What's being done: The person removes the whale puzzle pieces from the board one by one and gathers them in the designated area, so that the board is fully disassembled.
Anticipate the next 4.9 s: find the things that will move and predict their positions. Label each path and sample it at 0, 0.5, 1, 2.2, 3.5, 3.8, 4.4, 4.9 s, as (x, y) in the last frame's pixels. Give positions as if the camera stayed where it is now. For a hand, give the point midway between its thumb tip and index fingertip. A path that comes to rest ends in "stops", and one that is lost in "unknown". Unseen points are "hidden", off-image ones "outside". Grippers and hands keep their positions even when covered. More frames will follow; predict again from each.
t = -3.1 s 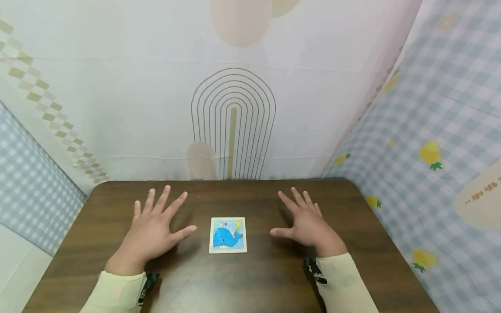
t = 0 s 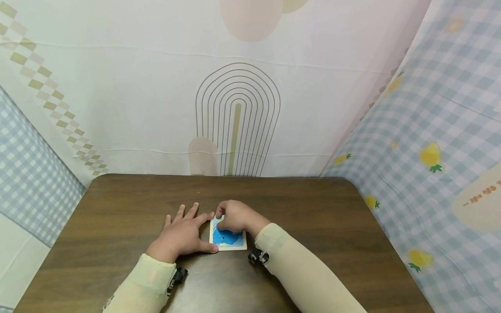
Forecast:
light blue corner puzzle piece: (219, 221) (219, 221) (219, 221) (218, 222) (218, 222) (218, 222) (221, 220) (237, 212)
right hand: (221, 223) (221, 224) (220, 223) (220, 225) (221, 223) (221, 221) (224, 217) (239, 208)

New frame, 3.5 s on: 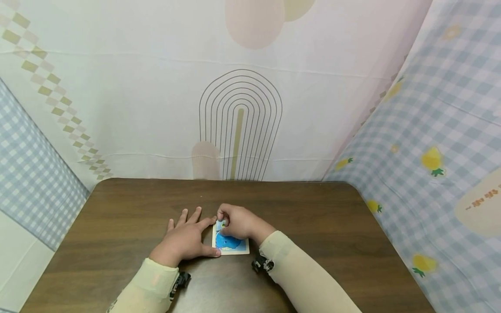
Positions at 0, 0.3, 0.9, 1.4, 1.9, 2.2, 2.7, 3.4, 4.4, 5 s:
light blue corner puzzle piece: (221, 225) (221, 226) (223, 223) (240, 215) (258, 209) (265, 206) (270, 202) stops
right hand: (224, 227) (224, 224) (226, 220) (242, 211) (260, 205) (268, 202) (272, 198) (272, 199) (270, 197) (246, 211)

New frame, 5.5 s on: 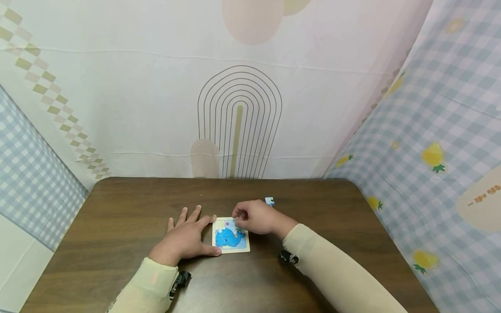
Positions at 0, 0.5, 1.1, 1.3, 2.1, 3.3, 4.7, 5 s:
puzzle piece with purple spot: (229, 223) (229, 223) (230, 223) (230, 222) (229, 222) (233, 224) (261, 210) (268, 204)
right hand: (237, 220) (232, 224) (229, 226) (229, 226) (227, 223) (235, 224) (261, 207) (269, 201)

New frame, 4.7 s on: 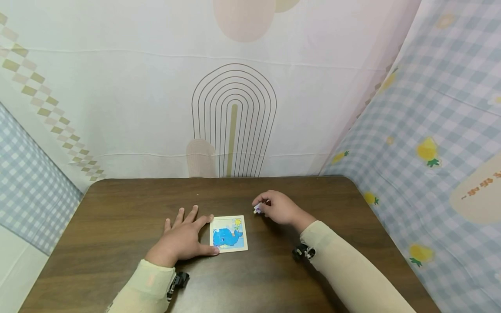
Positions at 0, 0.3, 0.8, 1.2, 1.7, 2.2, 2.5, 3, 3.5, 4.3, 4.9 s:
puzzle piece with purple spot: (258, 209) (265, 203) (276, 195) (283, 193) (285, 194) stops
right hand: (258, 206) (266, 199) (280, 191) (286, 188) (288, 189) (288, 191) (288, 192) (285, 190) (261, 199) (244, 223) (239, 224)

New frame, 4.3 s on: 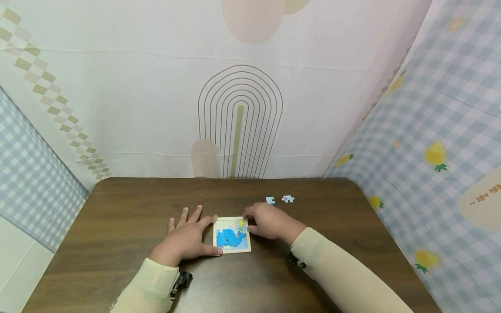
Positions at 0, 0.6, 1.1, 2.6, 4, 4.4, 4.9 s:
puzzle piece with yellow sun: (241, 223) (242, 224) (240, 223) (238, 221) (251, 219) (260, 217) (272, 211)
right hand: (247, 224) (243, 225) (240, 225) (240, 223) (251, 218) (261, 215) (272, 209)

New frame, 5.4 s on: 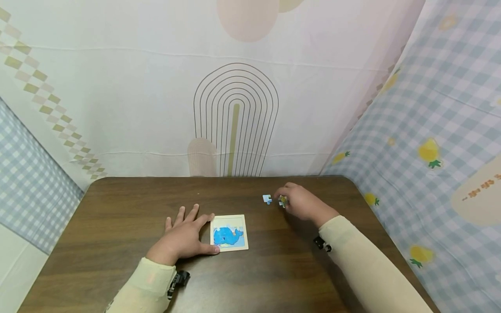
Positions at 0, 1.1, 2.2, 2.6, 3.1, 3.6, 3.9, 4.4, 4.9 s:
puzzle piece with yellow sun: (283, 201) (297, 193) stops
right hand: (283, 201) (299, 190) (296, 186) (280, 191) (254, 211) (232, 227) (226, 229) (222, 232) (220, 234)

